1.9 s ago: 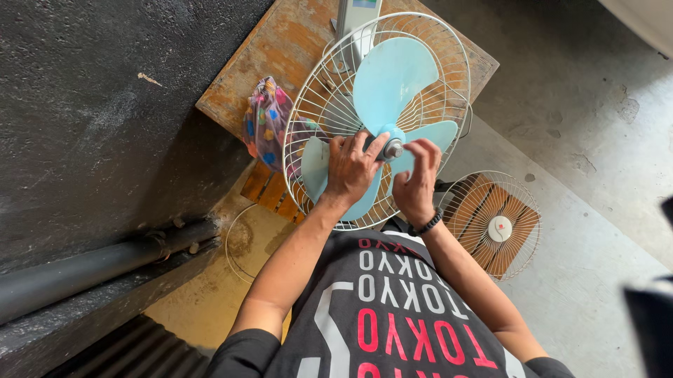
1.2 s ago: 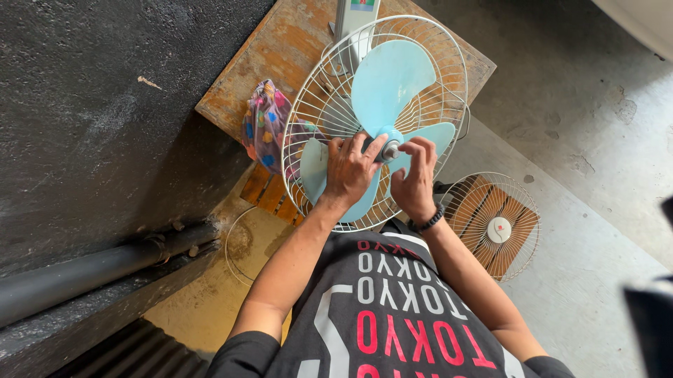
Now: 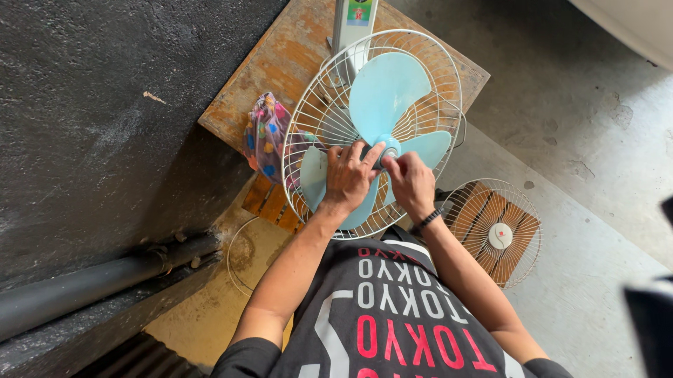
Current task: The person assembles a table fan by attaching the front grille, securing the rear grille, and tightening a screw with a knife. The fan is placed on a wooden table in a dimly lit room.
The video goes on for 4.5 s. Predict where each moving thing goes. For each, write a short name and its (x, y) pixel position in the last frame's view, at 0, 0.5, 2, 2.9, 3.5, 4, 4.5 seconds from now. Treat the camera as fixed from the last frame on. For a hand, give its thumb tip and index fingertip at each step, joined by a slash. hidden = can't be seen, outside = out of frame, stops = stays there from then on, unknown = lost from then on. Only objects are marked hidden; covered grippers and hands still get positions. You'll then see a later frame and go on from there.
table fan with light blue blades: (374, 135) (374, 139) (372, 145) (373, 142) (387, 97) stops
white wire front grille: (498, 235) (498, 235) (498, 235) (498, 235) (498, 235) (493, 209) (506, 198)
small grey blade cap nut: (389, 159) (391, 159) (390, 167) (405, 141) stops
left hand: (378, 172)/(383, 143) (380, 174)/(384, 145) (380, 182)/(388, 144) (379, 185)/(382, 159) (462, 236)/(475, 213) (483, 242)/(477, 215) (482, 240)/(470, 214)
right hand: (387, 162)/(399, 166) (385, 160)/(395, 171) (383, 171)/(395, 173) (395, 177)/(396, 177) (463, 228)/(455, 230) (502, 259)/(491, 261) (531, 257)/(517, 253)

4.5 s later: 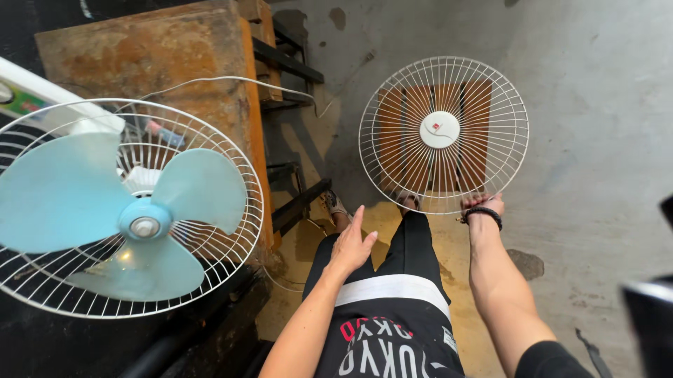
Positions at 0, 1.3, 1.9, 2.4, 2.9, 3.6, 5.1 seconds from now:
white wire front grille: (441, 131) (244, 266) (274, 357) (283, 335) (291, 352) outside (209, 321)
thin white rim ring: (189, 341) (189, 341) (189, 341) (189, 341) (208, 324) outside outside
left hand: (375, 234)/(360, 205) (230, 352)/(240, 353) outside outside outside outside (172, 300)/(180, 298)
right hand: (509, 187)/(486, 190) (283, 200)/(274, 212) (277, 265)/(284, 265) (314, 260)/(316, 257) (324, 251)/(320, 248) outside (232, 312)/(212, 305)

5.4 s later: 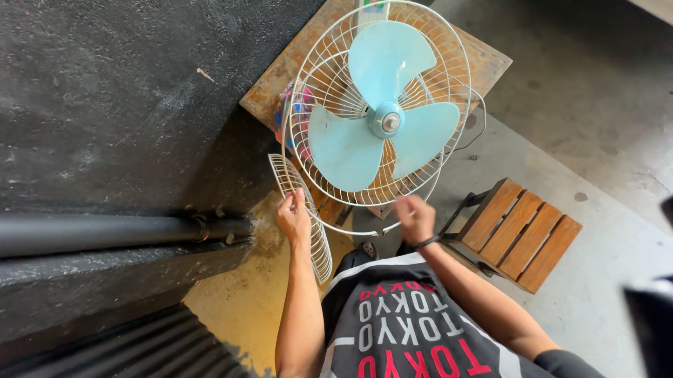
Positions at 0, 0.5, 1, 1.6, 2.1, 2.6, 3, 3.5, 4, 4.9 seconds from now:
white wire front grille: (306, 220) (305, 218) (307, 213) (307, 213) (313, 217) (308, 214) (307, 212) (294, 208) (302, 198) (305, 204)
thin white rim ring: (376, 118) (367, 126) (366, 117) (364, 117) (371, 122) (375, 128) (379, 126) (377, 131) (375, 111) (373, 104)
left hand: (300, 191)/(297, 191) (297, 190)/(297, 188) (300, 187)/(297, 184) (298, 188)/(294, 190) (303, 191)/(300, 195) (307, 195)/(304, 199) (308, 193)/(306, 200) (308, 194)/(306, 196) (318, 192)/(312, 197) (319, 194)/(316, 199)
right hand: (400, 203)/(398, 204) (443, 173)/(438, 168) (445, 153)/(447, 145) (440, 153)/(442, 145) (454, 50)/(455, 48) (387, 28)/(386, 23) (396, 27)/(396, 23) (417, 29)/(412, 24) (464, 116)/(460, 118) (437, 162)/(440, 162)

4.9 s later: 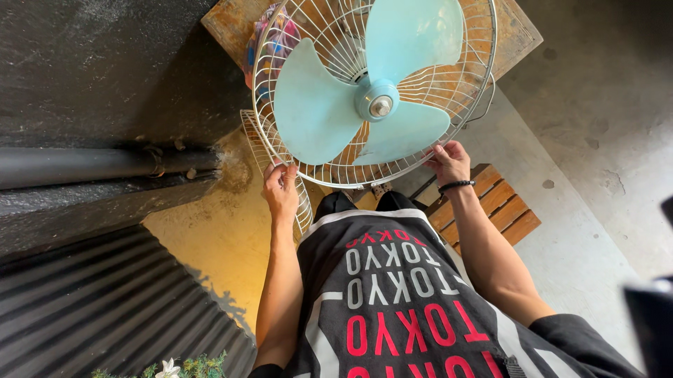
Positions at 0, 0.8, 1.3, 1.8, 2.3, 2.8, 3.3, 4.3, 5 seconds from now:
table fan with light blue blades: (374, 86) (374, 86) (374, 86) (374, 86) (374, 86) (374, 86) (351, 105) (352, 108) (352, 100)
white wire front grille: (277, 173) (277, 176) (196, 245) (141, 293) (350, 163) (358, 126) (356, 125) (356, 129) (355, 119)
thin white rim ring: (374, 68) (382, 64) (338, 98) (338, 98) (338, 98) (338, 98) (338, 98) (343, 105) (335, 90)
left hand: (294, 165)/(291, 168) (286, 167)/(285, 165) (147, 305)/(132, 294) outside (193, 152)/(198, 138) (214, 111)/(210, 100) (212, 109)/(204, 90) (209, 111)/(207, 95) (204, 93)/(201, 79)
right hand: (437, 145)/(440, 145) (409, 171)/(406, 172) (385, 202)/(385, 214) (324, 198)/(304, 184) (478, 188)/(463, 171) (478, 147)/(467, 136) (468, 138)/(464, 123) (468, 141)/(464, 123) (470, 135)/(463, 120)

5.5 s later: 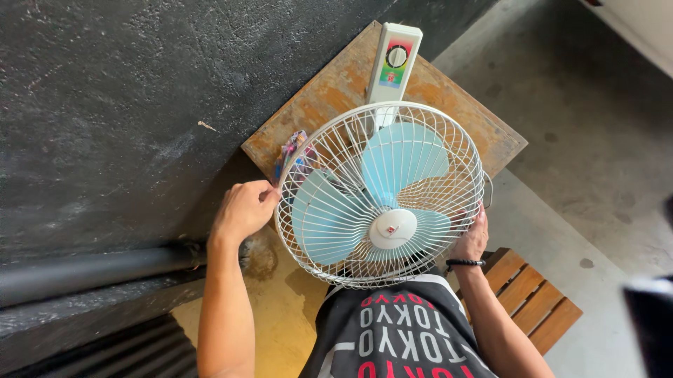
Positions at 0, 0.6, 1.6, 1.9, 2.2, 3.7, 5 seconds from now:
table fan with light blue blades: (380, 192) (376, 184) (380, 182) (381, 180) (382, 178) (379, 188) (369, 187)
white wire front grille: (386, 210) (378, 203) (381, 202) (381, 200) (382, 199) (379, 208) (368, 207)
thin white rim ring: (379, 189) (371, 182) (376, 179) (376, 178) (377, 176) (374, 185) (365, 180)
left hand: (279, 189)/(274, 192) (330, 111)/(319, 118) (322, 118)/(328, 114) (381, 100)/(374, 103) (373, 97)/(374, 101) (364, 112)/(368, 109) (333, 136)/(332, 124)
right hand: (485, 215)/(477, 199) (469, 208)/(463, 195) (444, 121)/(444, 125) (445, 118)/(446, 124) (453, 119)/(450, 115) (465, 199)/(456, 192) (454, 221)/(453, 223)

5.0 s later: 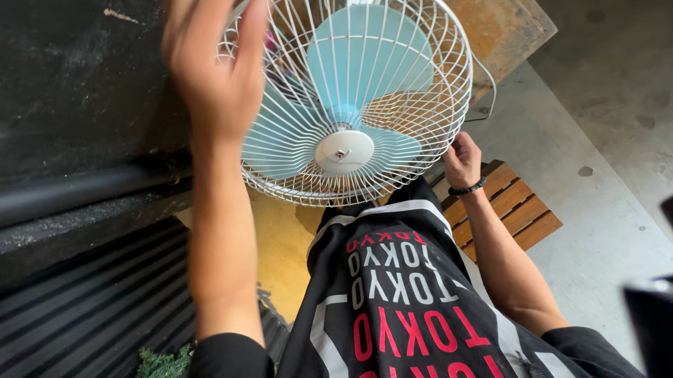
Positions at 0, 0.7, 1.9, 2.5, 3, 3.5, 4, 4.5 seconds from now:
table fan with light blue blades: (343, 103) (356, 93) (359, 90) (348, 90) (355, 91) (316, 79) (309, 73) (325, 74)
white wire front grille: (344, 128) (365, 111) (370, 105) (358, 106) (365, 114) (307, 98) (287, 91) (301, 94)
thin white rim ring: (343, 92) (352, 81) (354, 79) (344, 81) (353, 87) (318, 75) (318, 65) (332, 62)
left hand: (220, 47)/(209, 26) (302, 195)/(302, 184) (305, 199)/(303, 190) (308, 198)/(305, 192) (302, 202)/(314, 197) (327, 205)/(344, 199) (347, 193)/(358, 186) (375, 182)/(391, 177)
right hand: (444, 140)/(443, 142) (448, 134)/(444, 133) (391, 184)/(388, 173) (403, 179)/(400, 170) (481, 117)/(466, 118) (445, 3)/(445, 22) outside outside

